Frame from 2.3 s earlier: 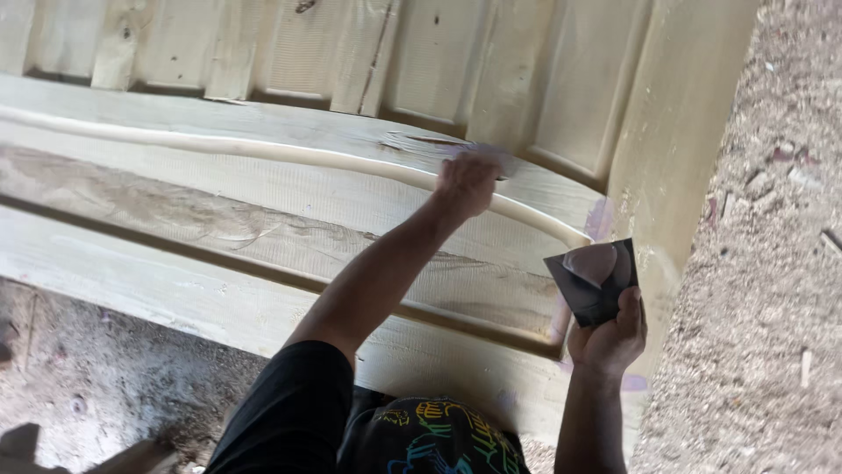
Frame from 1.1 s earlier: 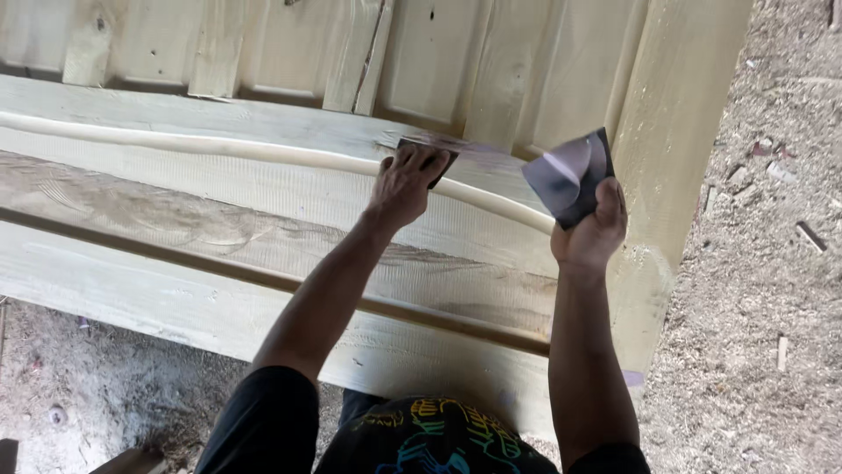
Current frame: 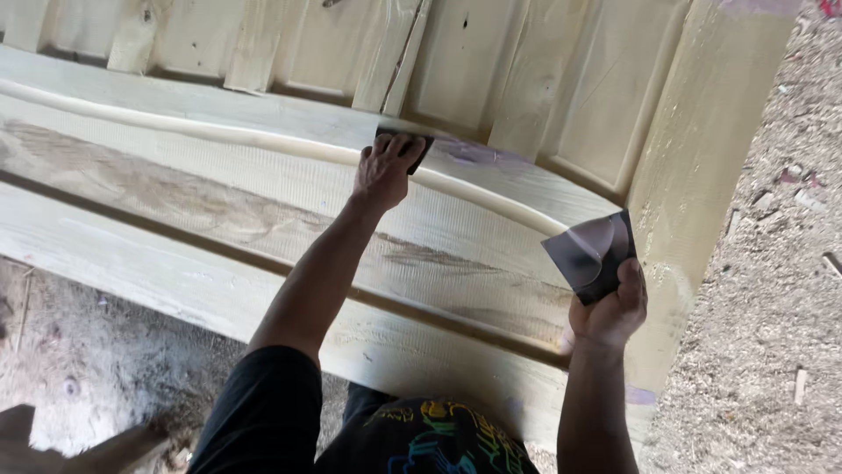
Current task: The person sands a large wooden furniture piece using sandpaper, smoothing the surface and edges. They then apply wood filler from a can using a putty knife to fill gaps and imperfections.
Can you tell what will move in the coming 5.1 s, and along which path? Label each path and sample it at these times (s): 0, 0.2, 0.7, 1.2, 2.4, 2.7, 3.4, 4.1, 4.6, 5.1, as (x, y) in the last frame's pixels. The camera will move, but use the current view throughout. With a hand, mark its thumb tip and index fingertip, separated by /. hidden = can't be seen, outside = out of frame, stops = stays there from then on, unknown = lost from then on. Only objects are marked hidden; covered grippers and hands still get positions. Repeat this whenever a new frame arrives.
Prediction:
large metal scraper plate with filler: (592, 255) (593, 268) (594, 298) (590, 303) (601, 335) (517, 357) (330, 437) (604, 417) (542, 395) (693, 343)
small dark putty scraper: (405, 149) (392, 152) (460, 143) (510, 172) (472, 175) (503, 363) (226, 463) outside (489, 372) (529, 349)
left hand: (403, 171)/(422, 143) (380, 164)/(403, 144) (469, 166)/(462, 154) (513, 200)/(525, 193) (461, 189)/(475, 177) (468, 386)/(503, 385) outside outside (470, 393)/(502, 393) (520, 356)/(546, 347)
right hand: (632, 261)/(617, 236) (635, 276)/(620, 247) (635, 307)/(616, 279) (628, 308)/(613, 280) (639, 356)/(619, 327) (558, 365)/(531, 341) (363, 449)/(361, 405) (676, 448)/(648, 409) (581, 403)/(572, 378) (730, 367)/(713, 373)

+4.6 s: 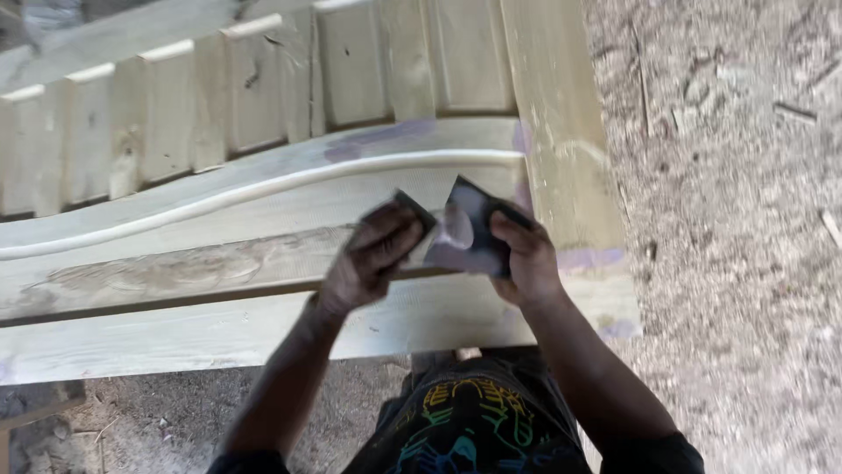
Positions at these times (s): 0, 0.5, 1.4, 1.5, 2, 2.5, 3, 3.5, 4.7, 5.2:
large metal scraper plate with filler: (471, 229) (590, 152) (670, 218) (666, 215) (648, 221) (640, 213) (663, 215) (671, 214) (529, 229) (578, 229)
small dark putty scraper: (412, 220) (479, 231) (478, 214) (460, 210) (411, 220) (371, 233) (426, 212) (494, 217) (396, 233) (355, 230)
left hand: (415, 252)/(421, 224) (476, 240)/(491, 222) (470, 227)/(485, 204) (463, 228)/(476, 205) (414, 237)/(425, 212) (376, 254)/(383, 226) (436, 221)/(429, 210) (499, 233)/(505, 225) (403, 263)/(408, 227) (369, 239)/(367, 221)
right hand: (499, 217)/(485, 205) (623, 151)/(618, 165) (716, 203)/(679, 191) (713, 202)/(679, 192) (690, 208)/(654, 193) (679, 199)/(649, 187) (706, 204)/(674, 192) (711, 203)/(679, 188) (562, 227)/(543, 217) (607, 217)/(587, 205)

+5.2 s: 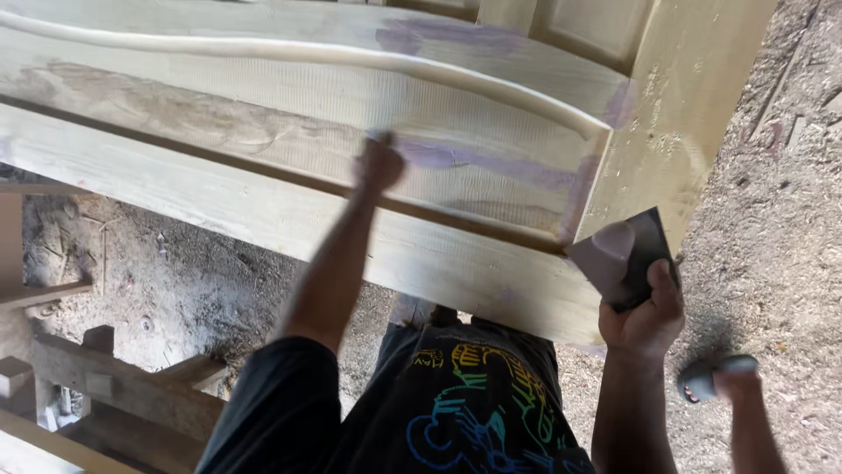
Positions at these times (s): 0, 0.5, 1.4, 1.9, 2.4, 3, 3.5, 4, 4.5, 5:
large metal scraper plate with filler: (624, 258) (561, 244) (309, 158) (421, 143) (364, 146) (400, 151) (459, 169) (418, 164) (343, 142) (345, 145)
small dark putty scraper: (382, 140) (490, 186) (243, 177) (277, 125) (230, 113) (301, 105) (374, 149) (272, 130) (246, 151) (267, 135)
left hand: (394, 157)/(398, 134) (472, 201)/(502, 173) (250, 203)/(257, 183) (277, 148)/(287, 119) (239, 135)/(244, 112) (307, 120)/(306, 109) (362, 168)/(376, 144) (277, 147)/(295, 132) (246, 172)/(262, 149) (269, 150)/(288, 136)
right hand: (663, 263)/(648, 237) (588, 236)/(579, 207) (323, 160)/(331, 143) (438, 146)/(443, 126) (379, 147)/(383, 122) (419, 152)/(423, 131) (482, 179)/(484, 158) (440, 165)/(438, 142) (359, 134)/(360, 119) (357, 132)/(356, 117)

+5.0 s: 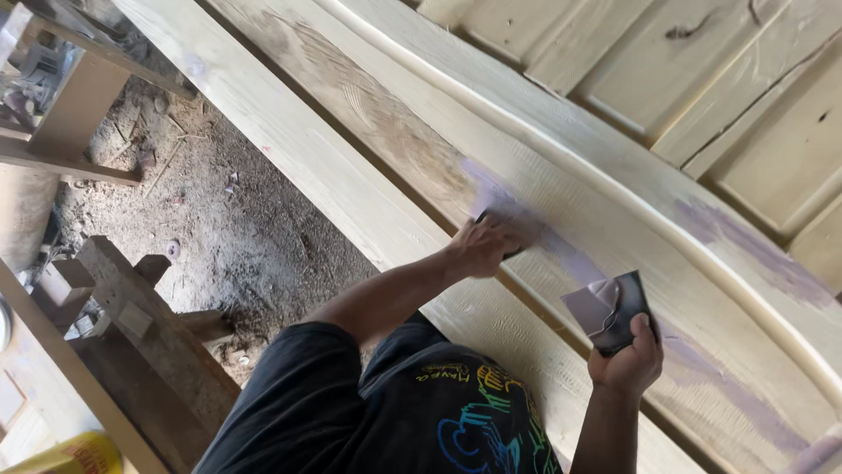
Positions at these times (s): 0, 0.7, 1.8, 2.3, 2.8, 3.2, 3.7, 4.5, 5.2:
large metal scraper plate with filler: (609, 311) (429, 165) (492, 139) (500, 149) (555, 225) (590, 249) (574, 242) (624, 291) (641, 315)
small dark putty scraper: (500, 234) (371, 124) (361, 95) (340, 98) (434, 154) (416, 161) (387, 100) (488, 215) (492, 183)
left hand: (498, 251)/(519, 245) (365, 176)/(377, 134) (364, 120)/(379, 101) (342, 113)/(357, 101) (429, 177)/(453, 157) (404, 166)/(427, 156) (378, 101)/(391, 88) (505, 250)/(504, 203) (496, 205)/(488, 191)
right hand: (641, 316)/(635, 291) (459, 155)/(457, 140) (518, 138)/(518, 132) (532, 149)/(528, 143) (592, 234)/(587, 225) (626, 263)/(622, 258) (612, 249)/(604, 241) (668, 307)/(658, 298) (688, 335)/(680, 321)

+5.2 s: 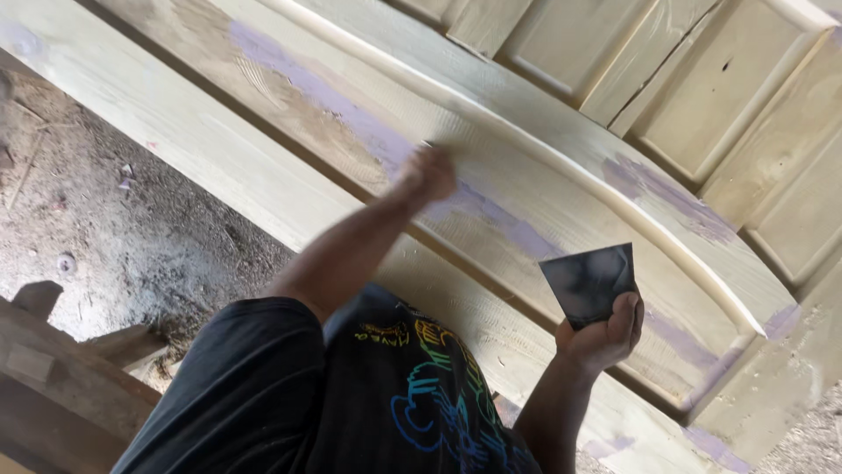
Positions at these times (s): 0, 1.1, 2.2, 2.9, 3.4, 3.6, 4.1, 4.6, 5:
large metal scraper plate with filler: (589, 284) (575, 339) (324, 331) (348, 322) (352, 333) (360, 308) (331, 216) (446, 332) (423, 397)
small dark putty scraper: (432, 153) (540, 236) (392, 135) (303, 88) (442, 201) (356, 144) (288, 176) (429, 197) (485, 188)
left hand: (439, 176)/(429, 162) (515, 245)/(539, 254) (364, 118)/(381, 155) (288, 89)/(310, 119) (424, 187)/(433, 217) (337, 132)/(354, 162) (260, 170)/(271, 174) (418, 180)/(429, 209) (457, 167)/(475, 197)
right hand: (632, 299)/(625, 287) (602, 361)/(603, 332) (330, 372)/(327, 357) (357, 356)/(366, 334) (360, 366)/(376, 347) (370, 338)/(380, 319) (347, 247)/(366, 228) (440, 366)/(453, 352) (411, 432)/(421, 425)

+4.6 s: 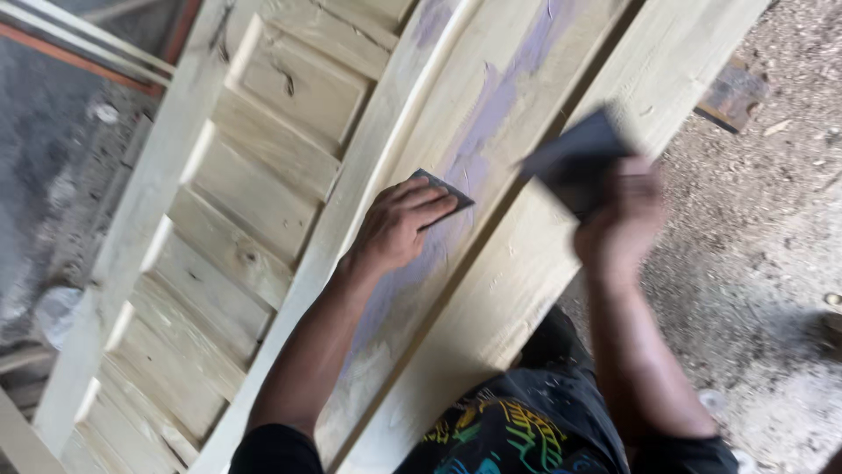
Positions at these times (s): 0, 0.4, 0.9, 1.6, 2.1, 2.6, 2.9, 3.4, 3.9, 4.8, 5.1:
large metal scraper plate with filler: (581, 163) (698, 196) (684, 198) (630, 259) (593, 246) (597, 122) (623, 44) (522, 135) (344, 345) (329, 312) (379, 311)
small dark putty scraper: (442, 199) (447, 155) (469, 126) (360, 298) (287, 418) (405, 273) (453, 193) (480, 127) (286, 432) (312, 397) (312, 423)
left hand: (428, 212)/(452, 197) (429, 185)/(455, 164) (452, 142)/(479, 133) (362, 327)/(381, 309) (294, 434)/(298, 403) (422, 283)/(412, 279) (481, 201)/(466, 202) (505, 158)/(480, 110) (318, 422)/(292, 405) (333, 409)/(319, 383) (332, 435)/(318, 408)
right hand: (622, 162)/(608, 153) (750, 204)/(743, 194) (731, 206)/(724, 197) (666, 256)/(656, 239) (620, 238)/(615, 212) (620, 85)/(599, 86) (655, 8)/(631, 14) (506, 99)/(477, 118) (341, 326)/(328, 320) (336, 303)/(329, 291) (385, 299)/(379, 292)

